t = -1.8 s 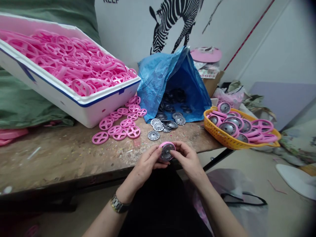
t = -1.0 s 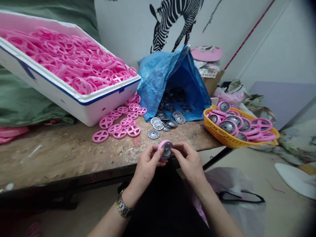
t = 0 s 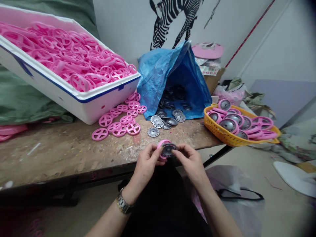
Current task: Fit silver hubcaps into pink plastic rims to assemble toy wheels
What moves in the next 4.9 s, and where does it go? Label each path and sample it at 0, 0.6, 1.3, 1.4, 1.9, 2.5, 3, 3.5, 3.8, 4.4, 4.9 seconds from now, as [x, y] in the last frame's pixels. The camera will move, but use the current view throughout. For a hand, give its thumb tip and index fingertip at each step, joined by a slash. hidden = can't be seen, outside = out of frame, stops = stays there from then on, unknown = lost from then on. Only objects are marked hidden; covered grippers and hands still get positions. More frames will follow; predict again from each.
pink plastic rim: [164, 149] [165, 153] [170, 153] [172, 154] [172, 156] [172, 158] [174, 157] [253, 124] [263, 120] stops
silver hubcap: [169, 150] [168, 151] [171, 153] [173, 156] [172, 159] [172, 160] [173, 158] [253, 125] [263, 120] stops
left hand: [165, 147]/[162, 151] [164, 147]/[163, 152] [170, 154]/[169, 151] [171, 156]/[171, 152] [171, 155]/[173, 158] [172, 155]/[174, 156] [175, 158]/[175, 153] [170, 151]/[170, 147] [168, 148]/[168, 145] [151, 129]/[149, 121] [157, 133]/[155, 126]
right hand: [173, 150]/[173, 151] [179, 158]/[169, 155] [179, 152]/[177, 143] [176, 153]/[173, 148] [174, 157]/[173, 154] [177, 152]/[173, 154] [180, 151]/[177, 154] [260, 117]/[254, 118] [274, 108]/[272, 109] [203, 129]/[197, 128] [171, 122]/[171, 120]

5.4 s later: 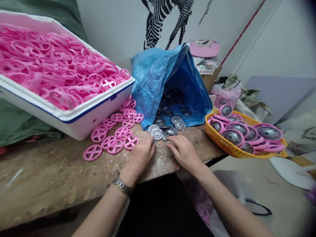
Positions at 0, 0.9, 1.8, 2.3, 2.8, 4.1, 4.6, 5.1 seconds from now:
pink plastic rim: [131, 142] [131, 142] [141, 148] [165, 168] [171, 169] [174, 178] [172, 177] [172, 172]
silver hubcap: [156, 149] [162, 162] [170, 157] [167, 167] [171, 172] [174, 183] [173, 178] [172, 172]
left hand: [153, 144]/[155, 140] [153, 151]/[153, 151] [146, 145]/[144, 140] [162, 161]/[163, 154] [169, 169]/[173, 168] [174, 175]/[177, 179] [173, 181]/[174, 172] [173, 178]/[170, 163]
right hand: [168, 143]/[165, 138] [167, 161]/[158, 160] [171, 157]/[167, 152] [168, 165]/[164, 158] [172, 171]/[173, 167] [174, 177]/[174, 178] [177, 175]/[173, 171] [175, 180]/[172, 168]

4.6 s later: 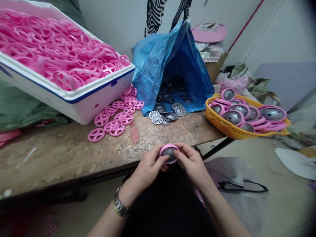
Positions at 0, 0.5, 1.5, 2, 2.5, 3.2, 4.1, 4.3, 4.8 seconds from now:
pink plastic rim: [169, 153] [169, 149] [266, 107] [271, 110] [259, 108] stops
silver hubcap: [169, 155] [169, 150] [265, 107] [271, 110] [259, 107] stops
pink plastic rim: [126, 120] [126, 120] [126, 120] [126, 120] [126, 120] [126, 120] [129, 125] [138, 132] [143, 135]
silver hubcap: [180, 111] [180, 111] [180, 111] [180, 111] [180, 111] [180, 112] [179, 138] [178, 142] [177, 149]
pink plastic rim: [120, 117] [120, 117] [120, 117] [120, 117] [120, 117] [120, 117] [130, 125] [132, 127] [137, 130]
left hand: [169, 156]/[171, 149] [169, 153]/[167, 143] [166, 152]/[166, 139] [166, 153]/[168, 146] [160, 142]/[162, 136] [150, 136]/[154, 130] [135, 129]/[133, 119] [140, 133]/[141, 122] [143, 135]/[139, 122]
right hand: [172, 150]/[170, 148] [171, 155]/[169, 145] [266, 114]/[271, 100] [273, 104]/[273, 100] [188, 118]/[184, 113] [181, 113]/[183, 109] [184, 137]/[185, 140] [183, 142]/[185, 144] [180, 148]/[183, 150]

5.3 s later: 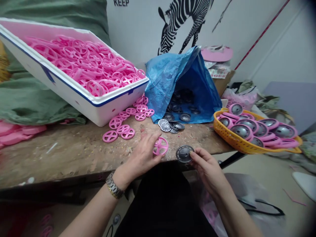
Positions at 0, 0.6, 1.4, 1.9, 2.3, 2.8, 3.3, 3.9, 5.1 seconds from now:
pink plastic rim: [160, 146] [174, 163] [178, 164] [178, 164] [180, 166] [181, 165] [185, 164] [294, 118] [280, 130]
silver hubcap: [185, 154] [183, 159] [178, 164] [178, 166] [180, 169] [181, 166] [185, 165] [294, 118] [280, 130]
pink plastic rim: [150, 137] [153, 139] [153, 139] [153, 139] [153, 139] [153, 139] [153, 139] [154, 137] [160, 140]
left hand: [162, 152]/[163, 133] [172, 156]/[174, 150] [175, 158]/[178, 154] [178, 161]/[180, 160] [180, 165]/[184, 166] [182, 170]/[184, 161] [185, 170]/[184, 156] [158, 142]/[150, 129] [163, 143]/[159, 131]
right hand: [189, 152]/[190, 155] [187, 158]/[188, 160] [182, 163]/[181, 155] [182, 163]/[181, 158] [182, 165]/[181, 165] [183, 162]/[183, 161] [188, 166]/[188, 162] [294, 119]/[298, 116] [178, 124]/[181, 121]

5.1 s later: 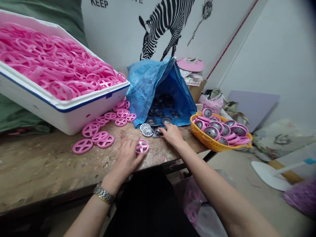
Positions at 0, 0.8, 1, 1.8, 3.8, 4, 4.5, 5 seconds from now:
pink plastic rim: [142, 147] [146, 152] [149, 154] [163, 164] [235, 115] [227, 118] [227, 120] [226, 123]
silver hubcap: [160, 130] [166, 139] [167, 148] [163, 166] [235, 115] [227, 118] [227, 120] [226, 122]
silver hubcap: hidden [147, 133] [147, 133] [147, 133] [147, 133] [147, 133] [148, 132] [156, 133]
left hand: [145, 150]/[140, 137] [148, 159]/[145, 141] [151, 162]/[148, 142] [157, 160]/[162, 156] [160, 167]/[163, 157] [162, 169]/[165, 160] [155, 145]/[156, 136] [157, 144]/[157, 140]
right hand: [159, 129]/[163, 126] [167, 135]/[173, 139] [170, 144]/[175, 148] [165, 161]/[171, 157] [236, 113]/[237, 108] [230, 114]/[231, 112] [224, 113]/[219, 110] [162, 138]/[162, 131]

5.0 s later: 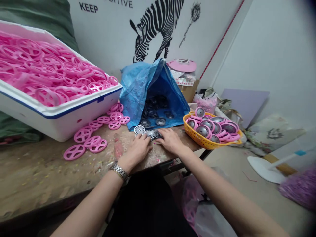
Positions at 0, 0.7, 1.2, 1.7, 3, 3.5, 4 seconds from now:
pink plastic rim: [125, 120] [125, 120] [124, 123] [127, 139] [145, 151] [154, 166] [156, 171]
silver hubcap: [158, 134] [168, 140] [167, 141] [168, 141] [165, 152] [158, 167] [157, 172]
pink plastic rim: [115, 125] [112, 125] [111, 128] hidden [111, 146] stops
silver hubcap: [150, 135] [154, 148] stops
left hand: [151, 146]/[151, 142] [127, 130]/[130, 125] [126, 131]/[125, 130] [122, 147]/[125, 144] [143, 151]/[143, 151] [152, 167]/[154, 166] [154, 173]/[158, 168]
right hand: [156, 139]/[156, 132] [168, 141]/[165, 141] [167, 142]/[165, 142] [167, 142]/[166, 143] [165, 150]/[164, 149] [158, 165]/[157, 157] [157, 170]/[158, 164]

